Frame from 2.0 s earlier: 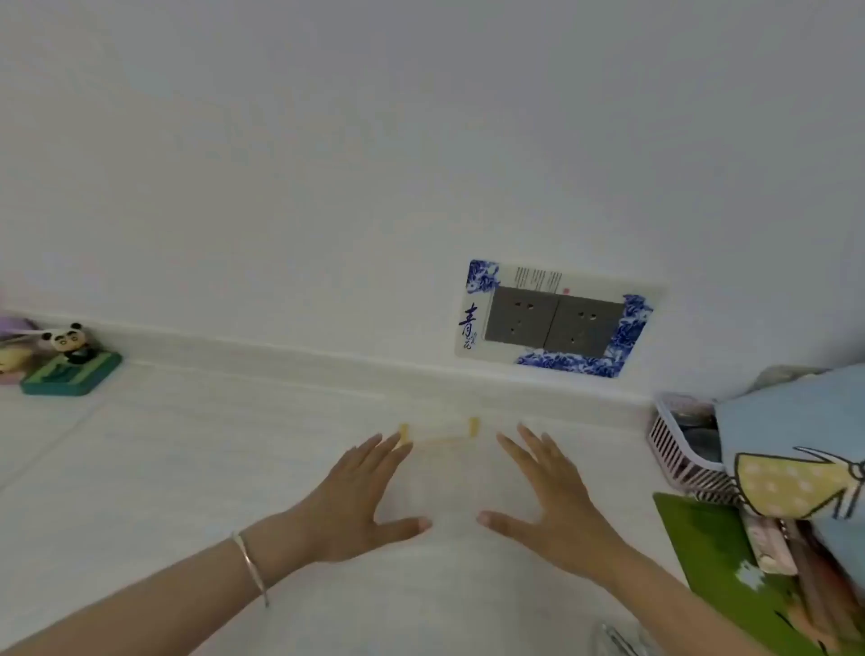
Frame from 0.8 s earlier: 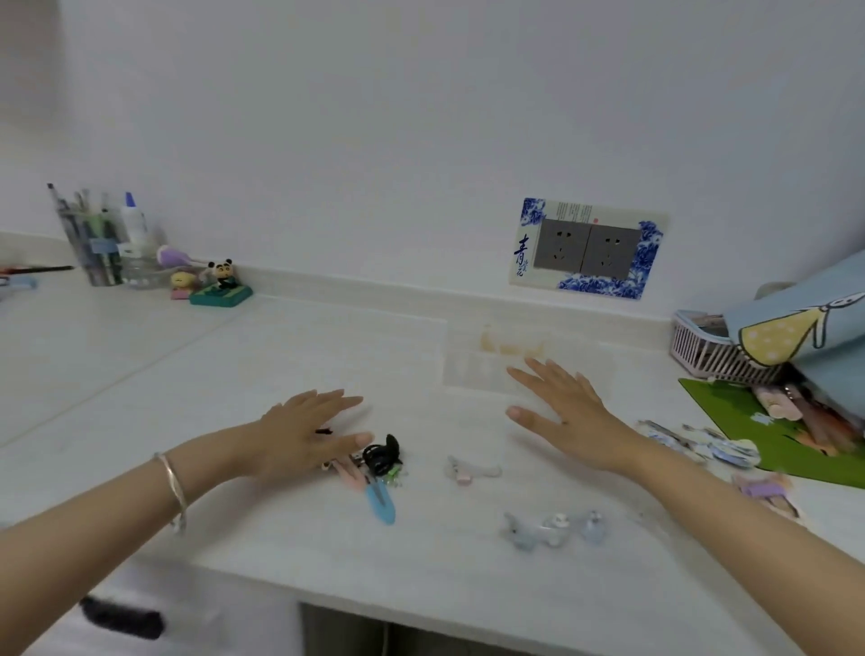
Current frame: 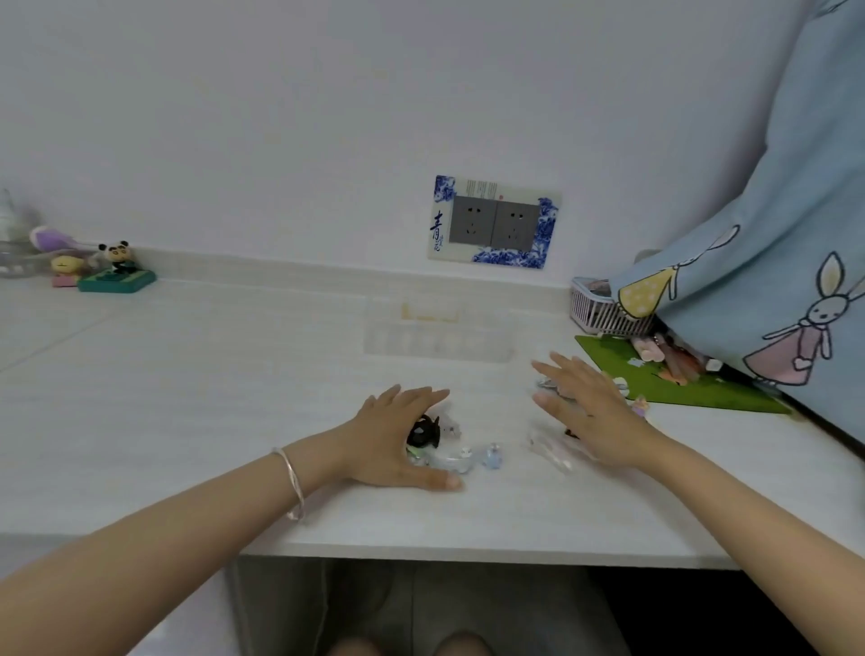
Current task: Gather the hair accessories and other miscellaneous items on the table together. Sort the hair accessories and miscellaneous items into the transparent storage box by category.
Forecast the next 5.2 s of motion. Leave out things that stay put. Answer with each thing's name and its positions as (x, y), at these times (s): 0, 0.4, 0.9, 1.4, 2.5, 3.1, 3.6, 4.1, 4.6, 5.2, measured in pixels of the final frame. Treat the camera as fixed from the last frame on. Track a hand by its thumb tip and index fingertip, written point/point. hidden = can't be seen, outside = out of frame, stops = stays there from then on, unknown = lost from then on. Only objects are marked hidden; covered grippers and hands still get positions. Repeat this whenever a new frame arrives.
transparent storage box: (438, 333) (438, 333) (438, 333) (438, 333) (440, 336) (444, 353) stops
blue and cream bow clip: (595, 377) (595, 377) (595, 377) (490, 378) (464, 390) (464, 390) (469, 398) (502, 344) (522, 336) (518, 352)
blue and cream bow clip: (560, 380) (563, 383) (477, 397) (465, 395) (439, 410) stops
pink floral hair clip: (638, 406) (597, 410) (540, 415) hidden (501, 426) stops
small white cord bow clip: hidden hidden (552, 424) hidden (517, 432) stops
fluffy white hair clip: hidden (613, 444) (567, 457) (516, 437) (512, 463) stops
fluffy white hair clip: hidden (587, 445) (587, 445) (494, 441) (491, 478) stops
pale blue translucent clip: (492, 457) (504, 434) (504, 431) hidden (475, 440) stops
clear clip with blue charm: (453, 461) (475, 439) (478, 437) hidden (439, 458) stops
black claw clip: (423, 431) (456, 422) (450, 420) (447, 415) (424, 430) stops
pink flat hair clip: hidden hidden hidden (425, 418) (401, 418) stops
left hand: (456, 486)/(449, 390) (499, 462)/(478, 381) (484, 457)/(467, 363) (464, 449)/(438, 373) (431, 324)/(425, 314) (433, 369)/(434, 341) (443, 365)/(437, 337) (498, 336)/(504, 346) (448, 313)/(455, 306) (442, 328)/(447, 318)
right hand: (539, 397)/(529, 363) (574, 379)/(566, 373) (532, 373)/(517, 349) (475, 461)/(485, 381) (496, 321)/(484, 318) (502, 371)/(493, 350) (476, 389)/(484, 392) (506, 322)/(509, 317) (517, 310)/(519, 309) (514, 322)/(503, 355)

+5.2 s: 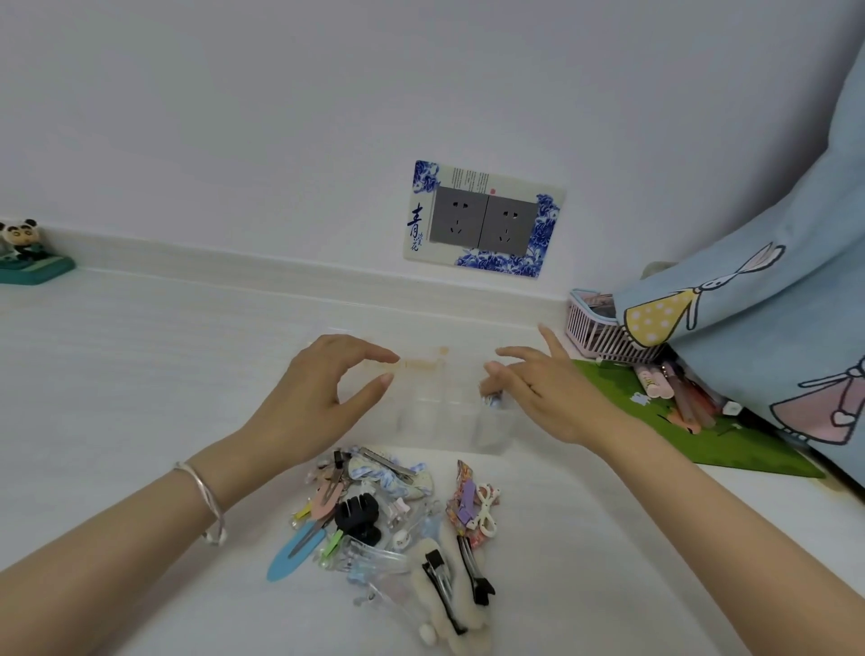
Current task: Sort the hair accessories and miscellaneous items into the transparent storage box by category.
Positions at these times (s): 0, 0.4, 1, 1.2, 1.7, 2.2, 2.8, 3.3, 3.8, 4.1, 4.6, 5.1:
blue and cream bow clip: (389, 472) (389, 472) (401, 479) (408, 476) (472, 396) (494, 384) (496, 395) (496, 395) (496, 395) (496, 395) (496, 395) hidden
pink floral hair clip: (465, 500) (465, 500) (465, 500) (465, 500) (465, 500) (465, 500) (465, 500) (458, 501) (458, 494) (459, 493) (515, 367) (498, 384)
left hand: (390, 373)/(402, 353) (383, 405)/(397, 390) (393, 489)/(390, 462) (393, 481)/(390, 465) (441, 406)/(448, 395) (419, 419)/(425, 403) (419, 424)/(426, 400) stops
right hand: (490, 362)/(477, 396) (397, 476)/(394, 454) (425, 452)/(415, 461) (425, 454)/(418, 458) (483, 378)/(482, 364) (487, 365)/(487, 364) (486, 424)/(477, 413) (447, 526)/(445, 485) (459, 465)/(450, 458) (452, 513)/(436, 473) (517, 353)/(521, 341) (497, 363)/(482, 354)

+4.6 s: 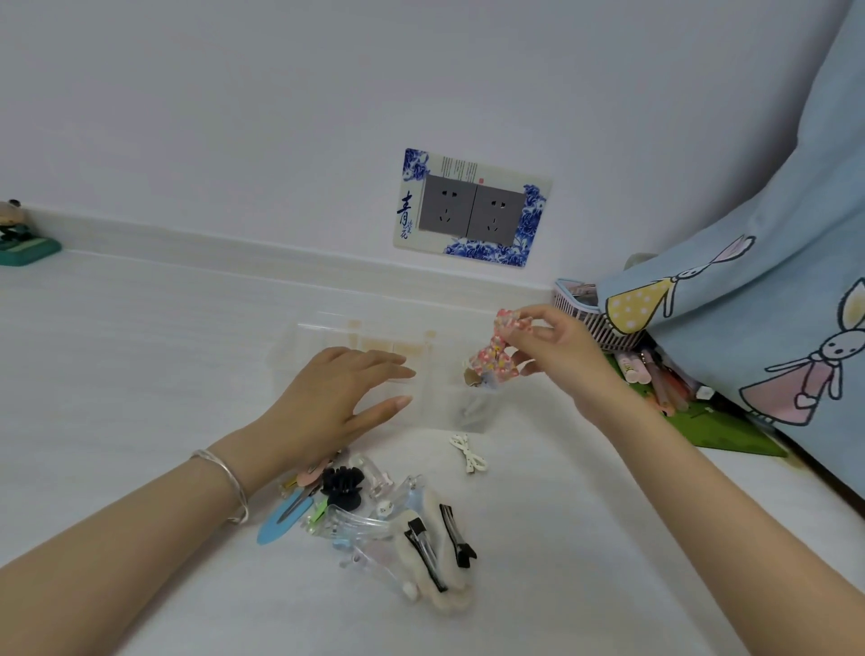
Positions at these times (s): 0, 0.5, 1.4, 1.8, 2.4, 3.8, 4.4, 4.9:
pink floral hair clip: (499, 346) (482, 363) (478, 366) stops
small white cord bow clip: (468, 454) (468, 454) (468, 454) (468, 454) (449, 453) hidden hidden hidden
fluffy white hair clip: (456, 538) (456, 538) (456, 538) (456, 538) (456, 538) (454, 538) (478, 377) (444, 369)
right hand: (501, 333)/(505, 322) (482, 342)/(468, 334) (478, 356)/(477, 377) (480, 354)/(464, 364) (461, 465)/(471, 459) (450, 582)/(426, 512) (486, 358)/(502, 350) (442, 349)/(440, 355)

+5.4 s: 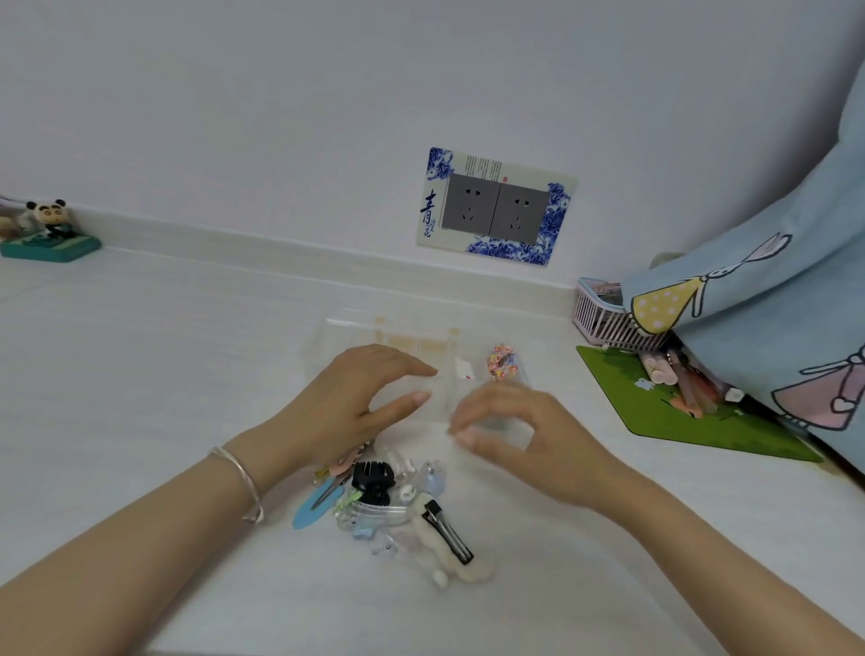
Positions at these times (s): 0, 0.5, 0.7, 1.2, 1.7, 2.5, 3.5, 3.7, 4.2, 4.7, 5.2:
fluffy white hair clip: (449, 537) (450, 525) (460, 472) (475, 361) (465, 374) hidden (457, 368) stops
pale blue translucent clip: (432, 477) (432, 477) (432, 477) (432, 477) (432, 477) (466, 388) hidden hidden hidden hidden hidden
clear clip with white charm: (401, 464) (401, 464) (401, 464) (401, 464) (401, 464) (401, 464) (398, 458) (397, 463) (429, 361) hidden hidden
clear pink clip with white tip: (409, 559) (409, 559) (409, 559) (409, 559) (409, 559) (409, 559) (409, 559) (409, 559) (409, 559) (404, 550) (467, 409)
left hand: (427, 392)/(440, 371) (422, 390)/(438, 369) (415, 386)/(432, 365) (416, 384)/(430, 365) (416, 381)/(428, 362) (374, 381)/(390, 362) (370, 388)/(388, 370) (368, 389)/(386, 373) (369, 388)/(387, 374) (378, 400)/(395, 390) (373, 396)/(389, 381)
right hand: (452, 436)/(450, 429) (471, 527)/(439, 493) (476, 466)/(455, 454) (472, 356)/(473, 364) (467, 352)/(463, 368) (468, 378)/(476, 356) (400, 471)/(408, 452) (404, 471)/(407, 459) (424, 354)/(429, 356) (411, 585)/(431, 535) (469, 400)/(466, 390)

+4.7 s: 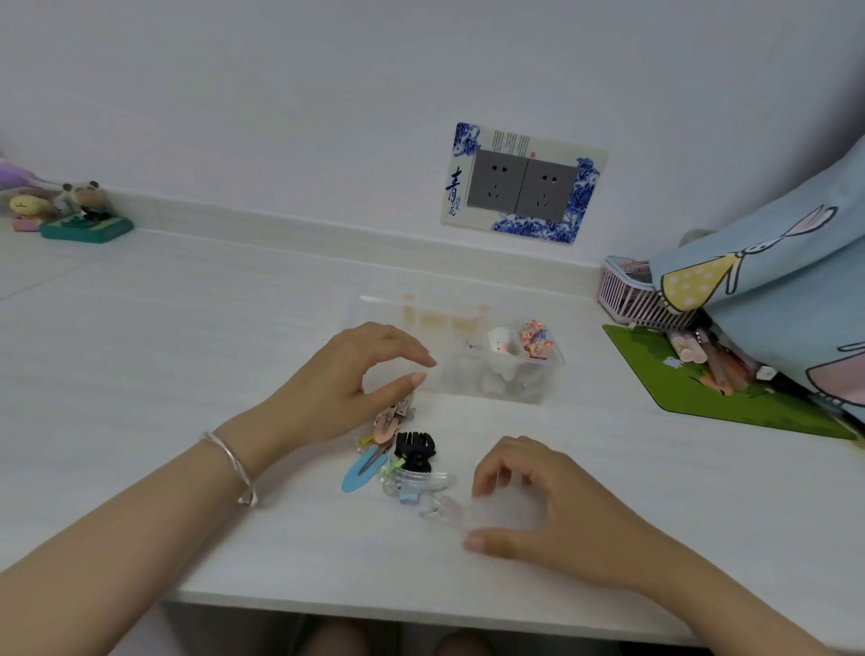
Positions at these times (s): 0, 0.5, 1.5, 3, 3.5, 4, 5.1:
clear pink clip with white tip: (450, 513) (506, 381) (473, 329) hidden hidden hidden hidden
clear clip with blue charm: (416, 484) (416, 484) (416, 484) (467, 338) hidden hidden hidden
black claw clip: (415, 450) (415, 450) (415, 450) (415, 450) (415, 447) (451, 319) (426, 340)
left hand: (422, 372)/(435, 363) (416, 368)/(429, 355) (413, 363)/(428, 349) (395, 344)/(412, 335) (390, 345)/(405, 324) (388, 346)/(399, 324) (373, 452)/(368, 431)
right hand: (463, 542)/(477, 499) (510, 372)/(508, 362) (468, 306)/(466, 309) (464, 300)/(460, 337) (410, 457)/(404, 428) (437, 331)/(441, 305) (386, 478)/(377, 454)

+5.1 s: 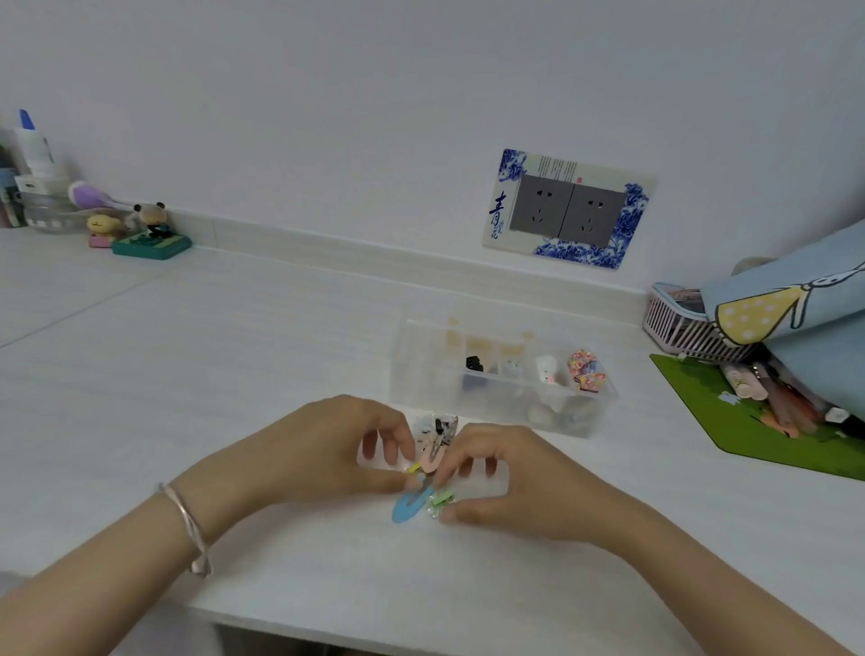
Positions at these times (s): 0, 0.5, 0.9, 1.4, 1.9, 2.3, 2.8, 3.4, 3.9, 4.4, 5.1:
small green clip: (441, 502) (473, 479) (486, 355) hidden hidden hidden hidden hidden hidden hidden hidden
pink flat hair clip: (430, 454) (429, 459) (435, 463) (440, 354) (451, 352) (438, 387) hidden hidden hidden hidden hidden
blue flat hair clip: (412, 499) (412, 499) (412, 499) (412, 499) (412, 499) (413, 498) (430, 432) (454, 365) (455, 368) (452, 363) (445, 366)
silver flower hair clip: hidden hidden hidden (436, 461) (436, 461) (436, 461) (436, 461) (435, 456) (459, 424) (493, 324) (500, 325)
left hand: (424, 483)/(418, 460) (428, 478)/(416, 447) (443, 472)/(448, 451) (423, 347)/(432, 354) (425, 452)/(394, 440) (424, 505)/(403, 491) (430, 437)/(417, 440) (453, 472)/(440, 441) (457, 422)/(460, 430) (453, 355)/(447, 344) (460, 344)/(444, 346)
right hand: (436, 512)/(427, 485) (464, 483)/(451, 479) (486, 351)/(481, 350) (456, 359)/(453, 346) (451, 337)/(450, 342) (474, 342)/(462, 329) (451, 417)/(443, 405) (464, 358)/(457, 354) (473, 420)/(463, 408) (507, 324)/(505, 320) (517, 328)/(516, 322)

